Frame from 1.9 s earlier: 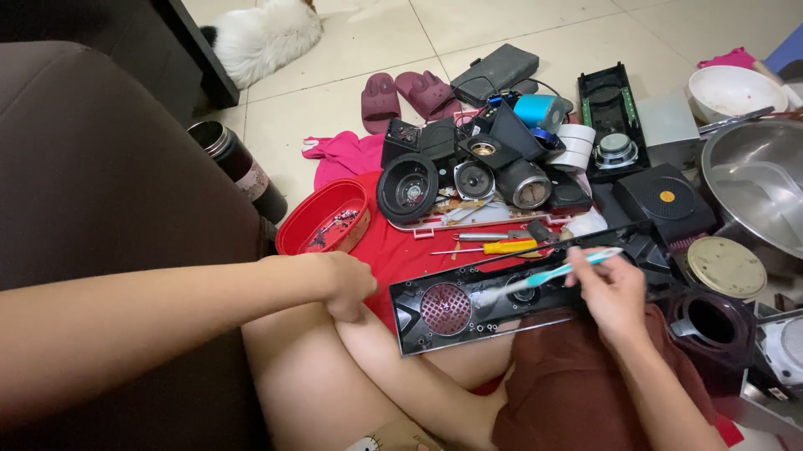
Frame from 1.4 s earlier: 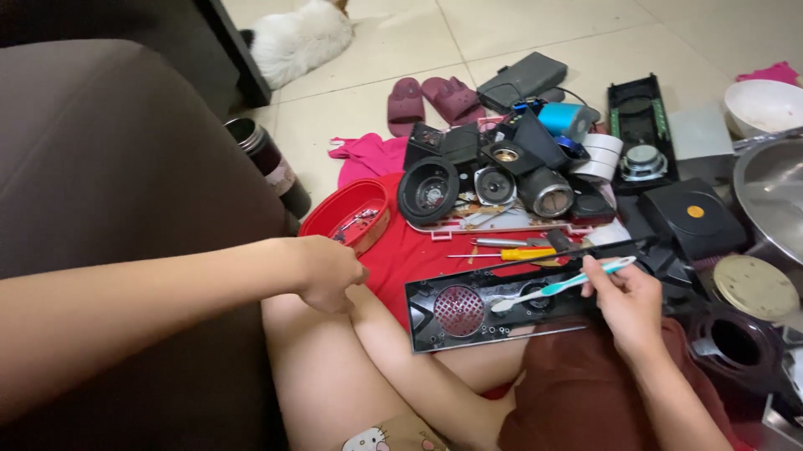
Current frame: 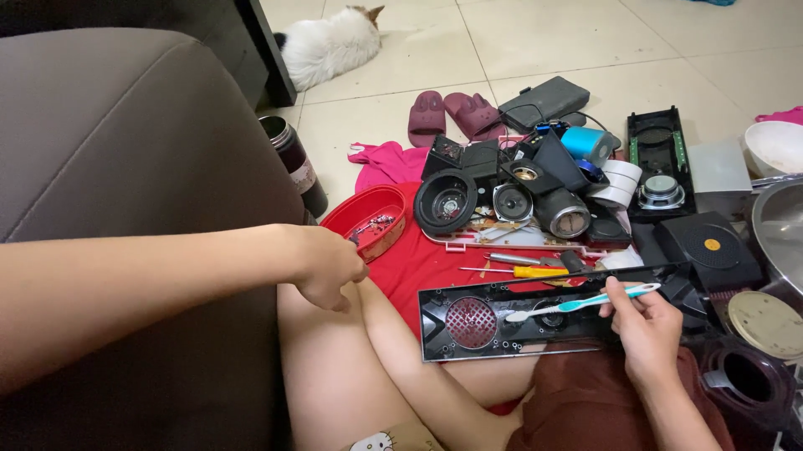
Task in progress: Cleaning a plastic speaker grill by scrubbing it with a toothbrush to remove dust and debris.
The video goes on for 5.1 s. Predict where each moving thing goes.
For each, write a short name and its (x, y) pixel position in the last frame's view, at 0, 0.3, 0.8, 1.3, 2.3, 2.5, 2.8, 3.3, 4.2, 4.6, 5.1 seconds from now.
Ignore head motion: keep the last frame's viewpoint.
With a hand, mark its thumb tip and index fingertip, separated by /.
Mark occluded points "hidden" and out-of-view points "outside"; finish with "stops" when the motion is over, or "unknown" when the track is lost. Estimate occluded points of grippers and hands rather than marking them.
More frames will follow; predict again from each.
left hand: (340, 308)/(347, 284) (342, 304)/(344, 280) (408, 311)/(381, 292) (428, 301)/(409, 311) (420, 308)/(417, 292) (423, 310)/(418, 291) (397, 312)/(394, 304) (364, 263)/(359, 249) (375, 272)/(373, 258) (369, 264)/(361, 251) (373, 254)/(364, 248)
right hand: (617, 284)/(607, 290) (618, 284)/(609, 288) (618, 285)/(611, 289) (611, 285)/(605, 292) (613, 281)/(615, 279) (599, 281)/(598, 279) (599, 290)/(602, 289) stops

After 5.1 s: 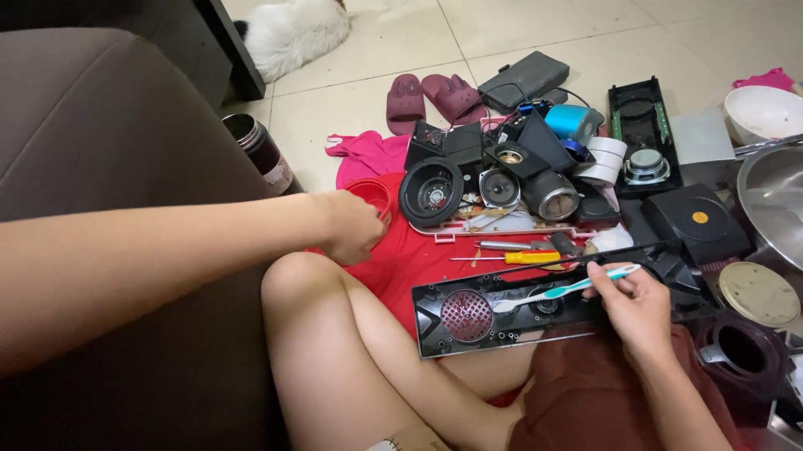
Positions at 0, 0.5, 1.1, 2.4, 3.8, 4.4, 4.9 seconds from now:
teal and white toothbrush: (567, 288) (568, 288) (568, 290) (563, 292) (513, 291) (607, 256) (635, 242)
left hand: (360, 252)/(350, 246) (351, 269)/(346, 254) (355, 265)/(346, 253) (398, 349)/(427, 249) (439, 353)/(434, 274) stops
right hand: (595, 272)/(595, 271) (597, 271)/(597, 271) (598, 271)/(598, 272) (589, 280)/(588, 273) (528, 273)/(523, 273) (637, 237)/(636, 243) (664, 220)/(669, 226)

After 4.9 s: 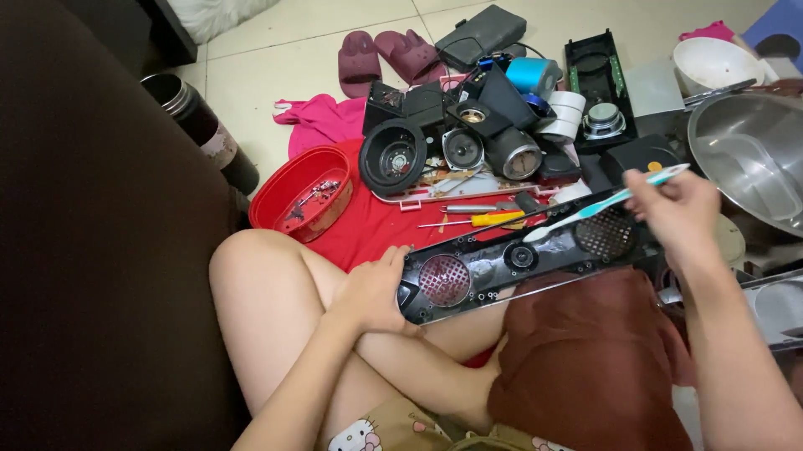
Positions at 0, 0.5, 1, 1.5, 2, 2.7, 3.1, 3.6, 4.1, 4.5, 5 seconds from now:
teal and white toothbrush: (606, 203) (595, 208) (615, 205) (619, 210) (605, 216) (620, 218) (635, 216) (626, 219) (622, 220) (615, 219) (605, 222)
long black plastic speaker grill: (521, 257) (516, 252) (513, 245) (514, 249) (515, 249) (517, 244) (517, 244) (508, 244) stops
left hand: (415, 333)/(407, 244) (414, 328)/(400, 245) (413, 321)/(401, 239) (412, 323)/(402, 240) (411, 322)/(400, 238) (410, 318)/(401, 234) stops
right hand: (634, 179)/(639, 185) (627, 185)/(628, 186) (658, 176)/(651, 187) (660, 188)/(658, 198) (634, 194)/(633, 208) (651, 190)/(641, 202) (674, 191)/(662, 204) (665, 191)/(663, 212) (659, 191)/(657, 208) (648, 190)/(651, 202) (633, 196)/(651, 200)

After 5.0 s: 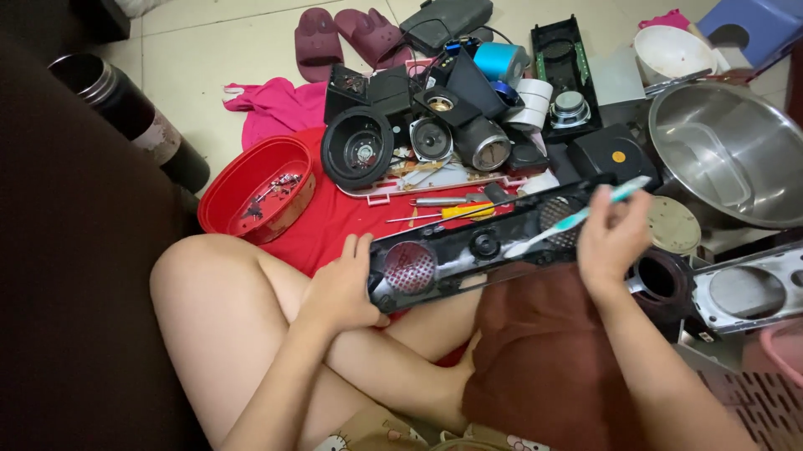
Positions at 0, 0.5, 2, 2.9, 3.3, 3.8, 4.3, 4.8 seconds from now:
teal and white toothbrush: (577, 217) (573, 218) (581, 222) (566, 232) (590, 228) (600, 222) (609, 224) (601, 223)
left hand: (380, 323)/(367, 237) (381, 323)/(368, 238) (378, 314)/(373, 233) (372, 307)/(370, 234) (374, 304)/(374, 231) (376, 304)/(375, 231) stops
right hand: (604, 191)/(621, 195) (599, 190)/(602, 212) (610, 199)/(610, 219) (594, 209)/(598, 232) (624, 205)/(620, 227) (635, 199)/(629, 218) (644, 200)/(640, 220) (634, 201)/(632, 225)

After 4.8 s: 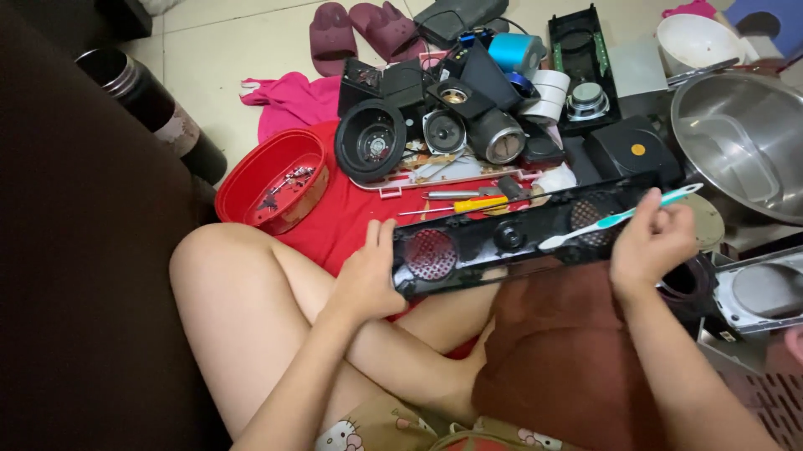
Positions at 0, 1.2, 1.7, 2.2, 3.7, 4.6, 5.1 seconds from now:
teal and white toothbrush: (621, 217) (607, 216) (606, 218) (476, 218) (620, 192) (609, 189) (618, 192)
left hand: (396, 296)/(392, 221) (400, 302)/(387, 223) (401, 310)/(390, 229) (391, 317)/(387, 243) (405, 323)/(388, 237) stops
right hand: (657, 194)/(654, 218) (636, 193)/(640, 209) (636, 194)/(641, 213) (481, 211)/(476, 212) (654, 166)/(659, 186) (647, 168)/(641, 181) (660, 174)/(655, 188)

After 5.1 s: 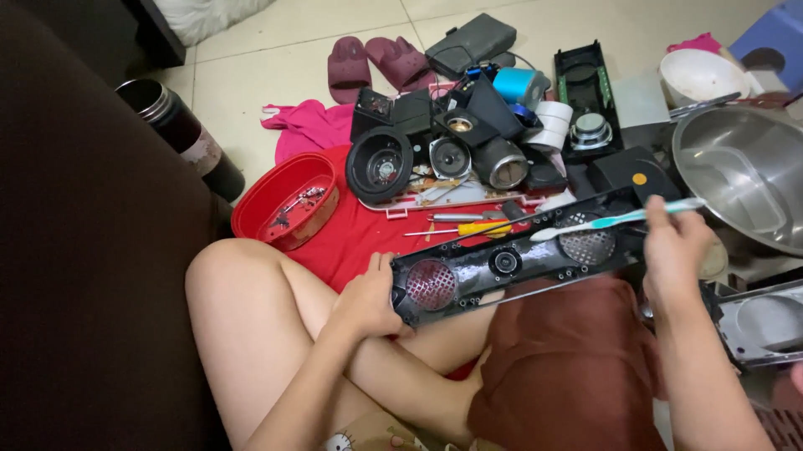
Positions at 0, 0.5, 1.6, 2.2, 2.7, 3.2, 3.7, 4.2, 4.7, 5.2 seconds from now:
teal and white toothbrush: (617, 219) (603, 230) (605, 246) (602, 252) (598, 254) (614, 251) (606, 259) (609, 253) (602, 249) (595, 250)
long black plastic speaker grill: (504, 262) (503, 263) (506, 285) stops
left hand: (405, 337)/(391, 255) (401, 337)/(385, 257) (399, 362)/(378, 281) (246, 270)/(281, 229) (244, 279)/(275, 243) (305, 325)/(349, 274) (315, 315)/(358, 251) (350, 328)/(360, 300) (295, 311)/(304, 285) (255, 359)/(276, 314)
right hand: (657, 204)/(653, 217) (632, 213)/(633, 225) (640, 226)/(646, 232) (641, 235)/(641, 241) (634, 238)/(636, 244) (658, 230)/(652, 244) (648, 234)/(630, 242) (647, 227)/(634, 233) (636, 225)/(629, 241) (630, 228)/(627, 244)

